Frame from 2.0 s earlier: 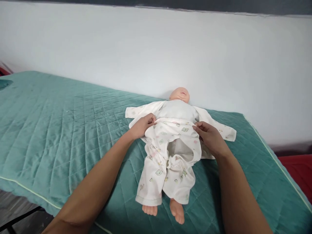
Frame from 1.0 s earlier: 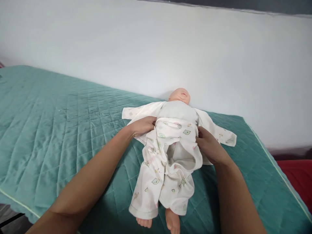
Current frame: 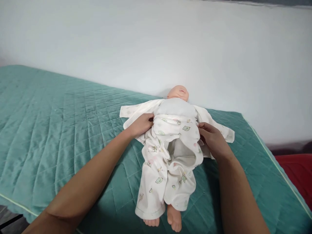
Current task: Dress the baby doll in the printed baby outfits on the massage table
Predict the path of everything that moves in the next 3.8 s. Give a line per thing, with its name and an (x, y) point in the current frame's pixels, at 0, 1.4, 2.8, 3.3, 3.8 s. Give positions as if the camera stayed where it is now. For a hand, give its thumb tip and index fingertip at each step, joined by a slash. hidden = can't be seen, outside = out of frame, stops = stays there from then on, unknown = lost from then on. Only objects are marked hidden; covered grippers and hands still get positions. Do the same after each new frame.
left hand: (154, 124)/(157, 124) (170, 108)/(164, 111) (153, 120)/(156, 121) (157, 119)/(159, 120) (161, 124)/(167, 121)
right hand: (194, 127)/(195, 129) (190, 112)/(193, 119) (192, 132)/(191, 132) (191, 130)/(188, 130) (187, 129)/(184, 126)

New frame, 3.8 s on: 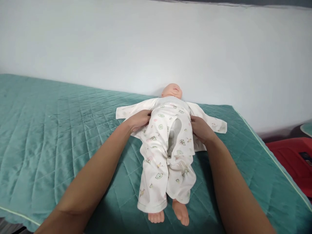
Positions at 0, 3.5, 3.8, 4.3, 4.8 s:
left hand: (156, 121)/(162, 118) (155, 116)/(159, 116) (152, 115)/(154, 115) (162, 105)/(163, 106) (164, 104)/(159, 108)
right hand: (182, 124)/(179, 121) (182, 121)/(181, 122) (187, 121)/(184, 118) (178, 106)/(180, 107) (173, 107)/(179, 112)

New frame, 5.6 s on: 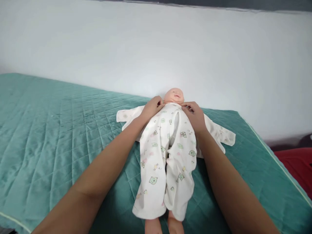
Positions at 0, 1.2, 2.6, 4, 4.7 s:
baby doll: (172, 122) (173, 129) stops
white printed baby pants: (167, 156) (167, 155) (166, 159) (171, 169) (168, 164)
left hand: (163, 104)/(161, 106) (136, 223)/(148, 207) (124, 221)/(129, 214) outside/(146, 229) (129, 216)/(138, 210)
right hand: (183, 108)/(180, 106) (172, 211)/(159, 205) outside outside (204, 168)/(194, 158)

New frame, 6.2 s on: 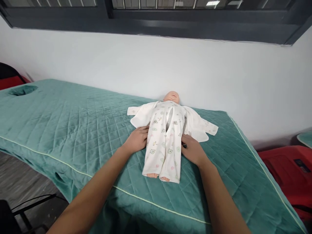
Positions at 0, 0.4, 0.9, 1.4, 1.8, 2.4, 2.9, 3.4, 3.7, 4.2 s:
left hand: (149, 137)/(155, 138) (149, 140)/(155, 142) (146, 131)/(153, 132) (137, 120)/(131, 119) (134, 116)/(132, 117) (153, 110)/(152, 113) (158, 105)/(159, 110) (165, 98)/(168, 98) (171, 101)/(171, 105) (168, 103)/(169, 104)
right hand: (178, 142)/(175, 143) (178, 142)/(175, 145) (180, 138)/(177, 141) (202, 135)/(207, 135) (178, 125)/(182, 127) (174, 127)/(179, 131) (176, 125)/(175, 116) (169, 130)/(166, 119) (188, 119)/(185, 118) (173, 103)/(176, 106)

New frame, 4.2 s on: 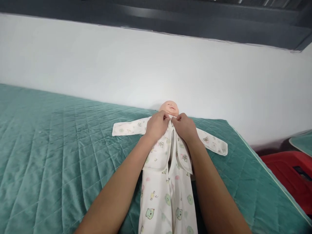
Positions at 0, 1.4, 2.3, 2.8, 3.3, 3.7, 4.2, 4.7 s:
right hand: (173, 118)/(176, 121) (171, 118)/(170, 117) (169, 123)/(170, 117) (172, 118)/(172, 121) (172, 120)/(172, 118) (175, 117)/(175, 122) (175, 117)/(172, 123) (174, 119)/(177, 130)

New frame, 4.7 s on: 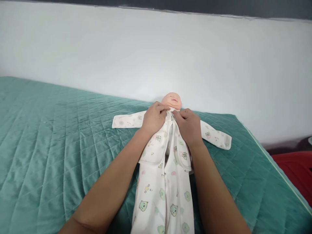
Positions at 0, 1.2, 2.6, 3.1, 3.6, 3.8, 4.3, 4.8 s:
left hand: (163, 110)/(171, 110) (168, 119)/(171, 121) (170, 119)/(172, 120) (173, 123)/(171, 119) (172, 125)/(170, 119) (174, 125)/(171, 120) (167, 124)/(170, 119) (173, 133)/(172, 134)
right hand: (176, 111)/(178, 124) (178, 127)/(179, 124) (171, 124)/(172, 123) (171, 129)/(170, 125) (169, 129)/(170, 124) (168, 129)/(171, 124) (170, 129)/(172, 122) (175, 140)/(183, 148)

